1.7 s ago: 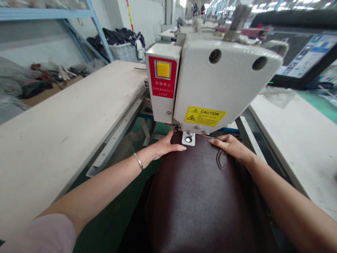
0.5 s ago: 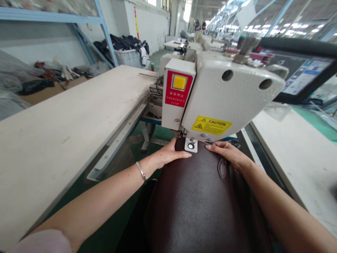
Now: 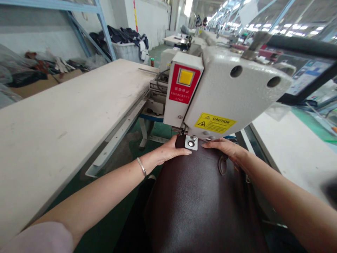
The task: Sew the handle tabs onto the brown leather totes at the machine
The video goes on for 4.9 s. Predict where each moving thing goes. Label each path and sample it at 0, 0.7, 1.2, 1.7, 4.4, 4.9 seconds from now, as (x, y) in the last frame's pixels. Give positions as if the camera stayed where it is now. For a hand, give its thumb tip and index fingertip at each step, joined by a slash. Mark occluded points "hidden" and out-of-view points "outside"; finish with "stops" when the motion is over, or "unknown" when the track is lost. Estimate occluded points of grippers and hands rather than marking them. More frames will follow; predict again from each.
brown leather tote bag: (200, 198) (204, 201) (201, 200) (205, 201) outside outside
left hand: (193, 152)/(186, 137) (193, 154)/(186, 137) (192, 152)/(188, 137) (197, 154)/(194, 138) unknown
right hand: (203, 145)/(200, 144) (203, 145)/(202, 145) (201, 145)/(201, 144) (206, 146)/(205, 147) (336, 241)/(302, 240) (221, 208)/(209, 210)

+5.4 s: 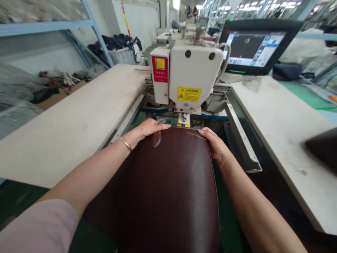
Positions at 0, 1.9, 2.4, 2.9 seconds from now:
brown leather tote bag: (166, 190) (162, 160) stops
left hand: (170, 127)/(157, 132) (165, 112)/(161, 121) stops
right hand: (199, 133)/(202, 134) (189, 131)/(188, 130) (189, 127)/(188, 127) (187, 126)/(189, 126)

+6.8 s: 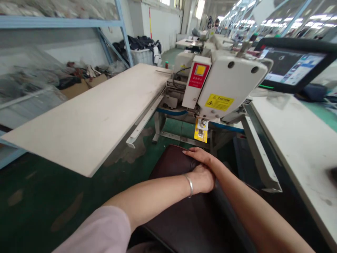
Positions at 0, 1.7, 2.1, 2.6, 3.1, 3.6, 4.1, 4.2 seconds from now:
brown leather tote bag: (184, 207) (207, 166) (207, 163) (207, 161) (208, 162) (208, 163) stops
left hand: (214, 185)/(212, 178) (192, 125)/(193, 120) (194, 124)/(195, 119) (193, 125)/(195, 119) (195, 129)/(194, 118) stops
right hand: (182, 152)/(187, 156) (218, 128)/(221, 137) (219, 128)/(224, 136) (219, 127)/(224, 136) (219, 128)/(224, 136) (219, 128)/(223, 136) stops

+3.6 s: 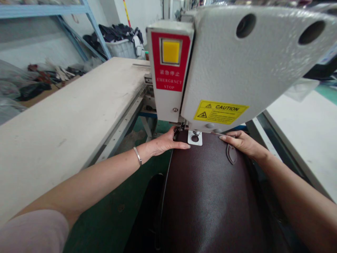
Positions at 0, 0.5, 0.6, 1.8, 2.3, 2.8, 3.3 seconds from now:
brown leather tote bag: (211, 193) (212, 198) (212, 198) (213, 196) (214, 197) (215, 202) (218, 230)
left hand: (190, 147)/(188, 126) (189, 147)/(188, 128) (190, 147)/(187, 128) (190, 146)/(186, 125) (191, 145)/(184, 127) (195, 149)/(188, 137) (199, 182)/(194, 167)
right hand: (220, 137)/(225, 146) (220, 139)/(224, 146) (219, 138)/(224, 146) (208, 136)/(205, 134) (209, 137)/(207, 136) (212, 134)/(213, 132) unknown

